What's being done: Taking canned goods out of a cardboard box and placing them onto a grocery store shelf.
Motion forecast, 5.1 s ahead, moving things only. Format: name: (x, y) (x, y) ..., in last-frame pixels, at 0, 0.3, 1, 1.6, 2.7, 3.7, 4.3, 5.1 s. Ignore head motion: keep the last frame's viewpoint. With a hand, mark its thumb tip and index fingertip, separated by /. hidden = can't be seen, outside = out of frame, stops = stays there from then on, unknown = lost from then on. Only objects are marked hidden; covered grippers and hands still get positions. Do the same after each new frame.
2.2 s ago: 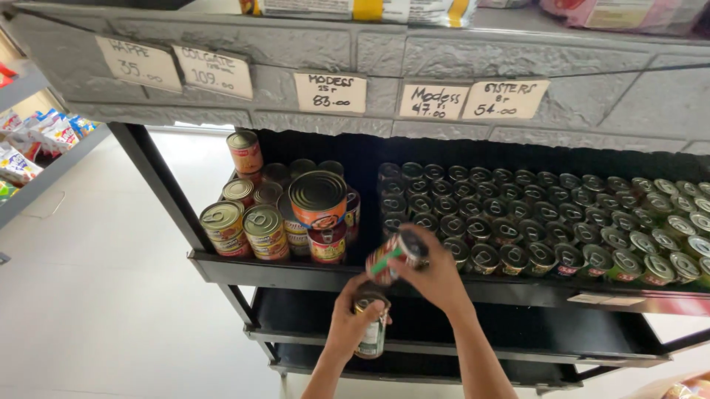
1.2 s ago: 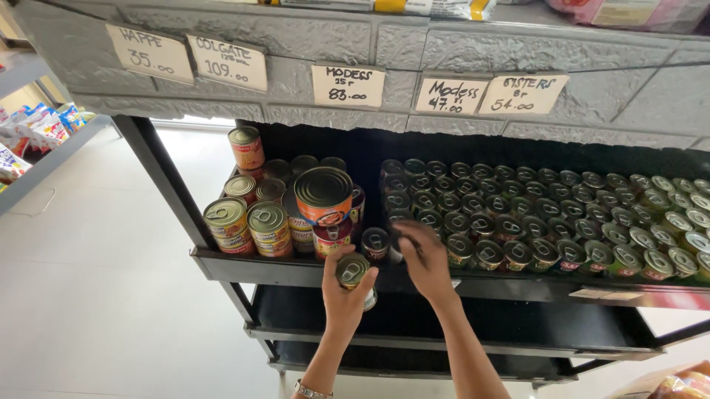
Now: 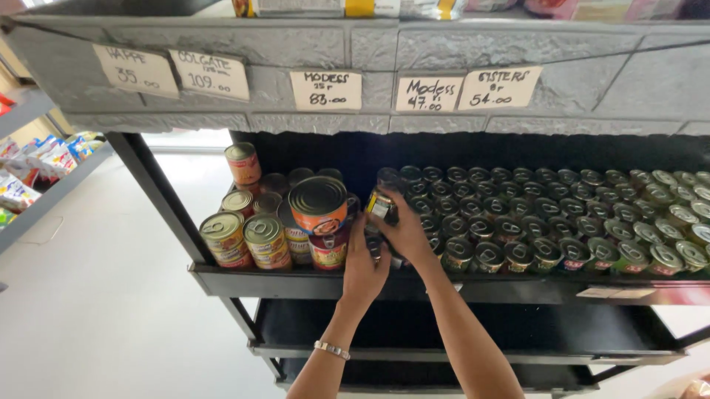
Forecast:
small can with yellow and white label: (383, 205) (376, 209) (383, 221) (388, 232) hidden hidden hidden hidden
left hand: (383, 244)/(360, 214) (383, 249)/(359, 214) (382, 254)/(364, 220) (504, 372)/(508, 335) outside outside outside outside
right hand: (372, 219)/(382, 188) (368, 222)/(373, 193) (376, 238)/(373, 225) (548, 346)/(573, 308) outside outside unknown

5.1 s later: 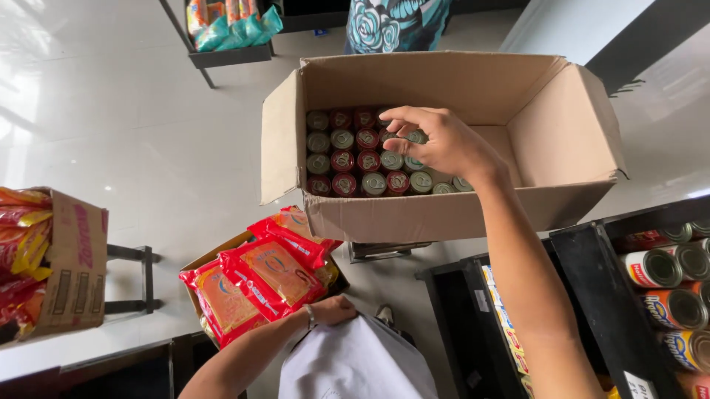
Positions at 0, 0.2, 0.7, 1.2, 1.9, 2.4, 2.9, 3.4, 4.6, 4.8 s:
blue and white 555 tuna can: (485, 174) (485, 174) (485, 174) (490, 155) (498, 123) (518, 94) (347, 264) outside outside outside
blue and white 555 tuna can: (464, 184) (464, 184) (464, 184) (467, 164) (472, 132) (490, 123) (324, 314) outside outside outside
colorful Young's Town sardines can: (443, 190) (443, 190) (443, 190) (449, 175) (460, 151) (468, 147) (334, 371) outside outside outside
left hand: (356, 320)/(353, 322) (358, 335)/(363, 320) (424, 156)/(428, 151) (455, 194)/(476, 163) (477, 129)/(475, 109) (482, 112)/(491, 87) (301, 353)/(279, 291) outside outside outside
right hand: (386, 147)/(382, 117) (393, 132)/(389, 108) (451, 144)/(452, 129) (481, 178)/(471, 164) (493, 132)/(490, 114) (549, 79)/(507, 75) (360, 235)/(303, 242) outside outside outside

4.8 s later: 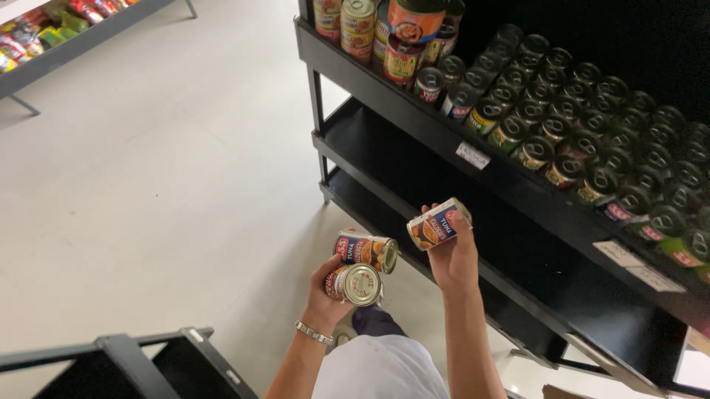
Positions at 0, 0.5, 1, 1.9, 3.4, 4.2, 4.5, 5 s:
blue and white 555 tuna can: (438, 224) (450, 106) (482, 5) (473, 26) (460, 16) stops
blue and white 555 tuna can: (366, 252) (380, 141) (381, 111) (394, 86) (421, 66) (486, 5) (471, 34) (473, 18)
colorful Young's Town sardines can: (354, 284) (366, 156) (357, 116) (371, 104) (402, 98) (418, 57) (410, 53) (424, 46)
left hand: (338, 255)/(355, 232) (358, 134)/(375, 121) (360, 98)/(380, 91) (373, 74)/(392, 62) (411, 70)/(423, 43) (414, 37)/(422, 37) (406, 34)/(411, 34) (421, 21)/outside
right hand: (457, 216)/(449, 206) (450, 111)/(466, 96) (479, 12)/outside (463, 34)/(482, 11) (413, 80)/(420, 34) (477, 14)/outside (462, 36)/(471, 19) (403, 87)/(418, 4)

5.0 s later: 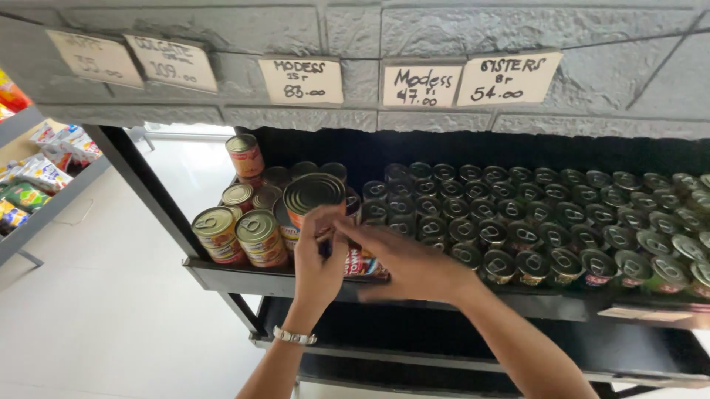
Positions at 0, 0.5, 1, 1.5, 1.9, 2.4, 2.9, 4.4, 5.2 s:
colorful Young's Town sardines can: (364, 260) (386, 150) (363, 166) stops
left hand: (340, 231)/(335, 208) (386, 265)/(382, 239) (377, 253)/(387, 234) (384, 250)/(382, 228) (385, 260)/(381, 240) outside unknown
right hand: (363, 305)/(334, 227) (376, 157)/(395, 134) (357, 175)/(355, 155) (358, 193)/(360, 170) (424, 250)/(421, 228) outside outside unknown

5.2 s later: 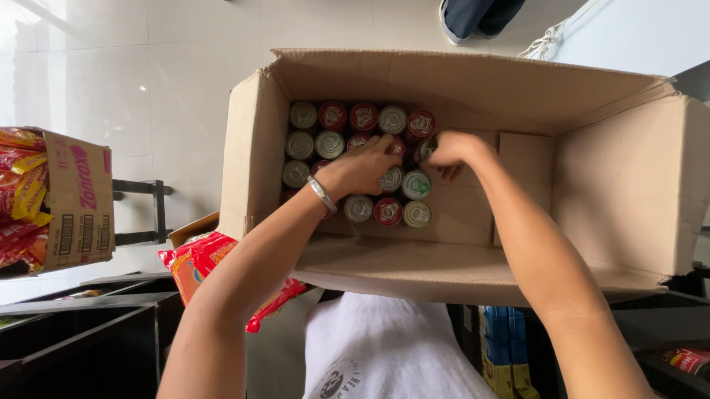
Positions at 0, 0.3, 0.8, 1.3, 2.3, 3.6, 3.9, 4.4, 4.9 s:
red Fresca sardines can: (389, 178) (400, 156) (388, 138) (341, 155) outside outside outside outside outside
red Young's Town can with green stripe: (426, 150) (442, 145) (458, 125) (426, 141) outside outside outside outside outside
left hand: (378, 189)/(395, 163) (401, 167)/(408, 134) (381, 93)/(414, 115) (349, 145)/(362, 111) outside outside outside outside outside
right hand: (425, 167)/(438, 168) (448, 151)/(445, 131) (488, 95)/(439, 103) (459, 82)/(401, 120) outside outside outside outside outside

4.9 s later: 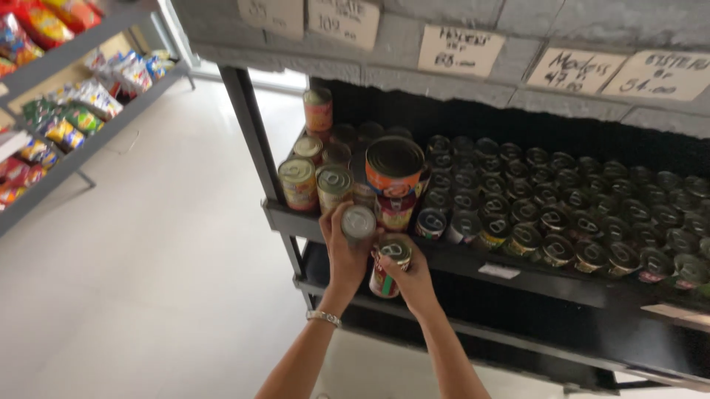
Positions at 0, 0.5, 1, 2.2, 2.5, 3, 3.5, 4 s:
red Fresca sardines can: (357, 225) (359, 215) (362, 208) (357, 209) (341, 222) (455, 215) (541, 185) (527, 147)
red Young's Town can with green stripe: (389, 267) (377, 258) (366, 253) (372, 230) (411, 237) (512, 237) (610, 211) (561, 159)
left hand: (378, 230)/(349, 203) (367, 229)/(349, 198) (364, 230)/(359, 193) (371, 227)/(357, 197) (364, 229)/(334, 207) (458, 241)/(430, 194) (524, 193)/(506, 164) (514, 161)/(494, 132)
right hand: (384, 256)/(384, 240) (377, 244)/(383, 228) (355, 250)/(370, 229) (364, 237)/(379, 224) (414, 232)/(425, 216) (503, 235)/(520, 218) (582, 194)/(588, 173) (531, 148)/(547, 130)

